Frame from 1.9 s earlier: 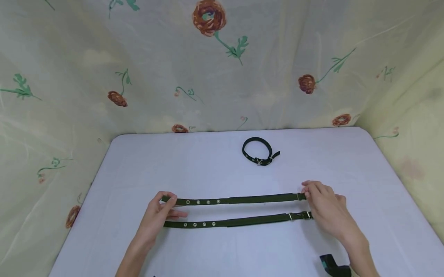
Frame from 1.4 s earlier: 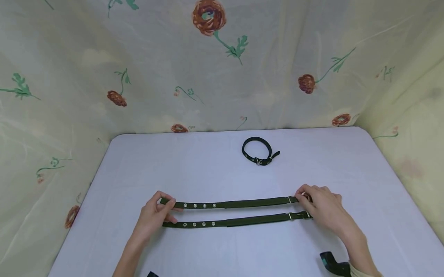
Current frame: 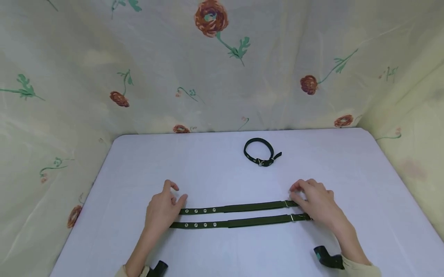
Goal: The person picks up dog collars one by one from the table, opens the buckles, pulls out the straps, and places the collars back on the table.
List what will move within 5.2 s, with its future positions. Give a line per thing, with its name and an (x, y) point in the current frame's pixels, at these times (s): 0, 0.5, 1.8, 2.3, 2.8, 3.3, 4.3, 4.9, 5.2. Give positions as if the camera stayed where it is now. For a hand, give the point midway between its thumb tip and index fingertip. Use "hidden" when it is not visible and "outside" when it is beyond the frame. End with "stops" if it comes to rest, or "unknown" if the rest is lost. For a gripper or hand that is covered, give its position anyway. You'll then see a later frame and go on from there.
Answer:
green dog collar with metal buckle: (259, 152) (259, 152) (244, 174) (232, 194) (235, 202) (241, 193) (244, 211) (245, 208) (246, 207)
left hand: (194, 190) (233, 159) (245, 173) (230, 191) (232, 193) (251, 210) (247, 204) (243, 200) (239, 201)
right hand: (293, 189) (280, 157) (265, 168) (256, 186) (260, 191) (255, 196) (251, 203) stops

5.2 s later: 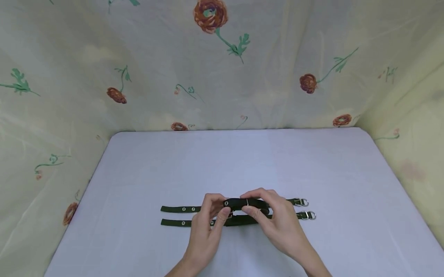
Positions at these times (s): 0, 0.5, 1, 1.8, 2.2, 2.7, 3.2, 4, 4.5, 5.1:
green dog collar with metal buckle: (243, 206) (243, 210) (244, 207) (244, 207) (237, 211) (237, 213) (237, 213) (234, 223) (236, 225) (241, 217)
left hand: (237, 199) (245, 203) (241, 200) (240, 202) (242, 206) (244, 208) (242, 205) stops
right hand: (249, 198) (246, 201) (251, 198) (251, 201) (245, 203) (246, 200) (244, 205) (243, 214) (243, 210) (254, 199)

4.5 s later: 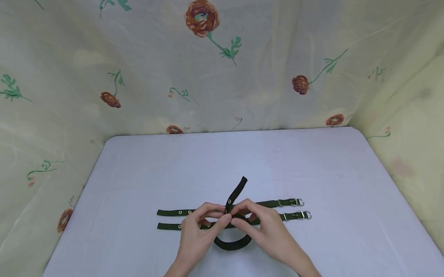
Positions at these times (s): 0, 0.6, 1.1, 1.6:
green dog collar with metal buckle: (232, 226) (236, 218) stops
right hand: (238, 212) (249, 200) (251, 197) (248, 200)

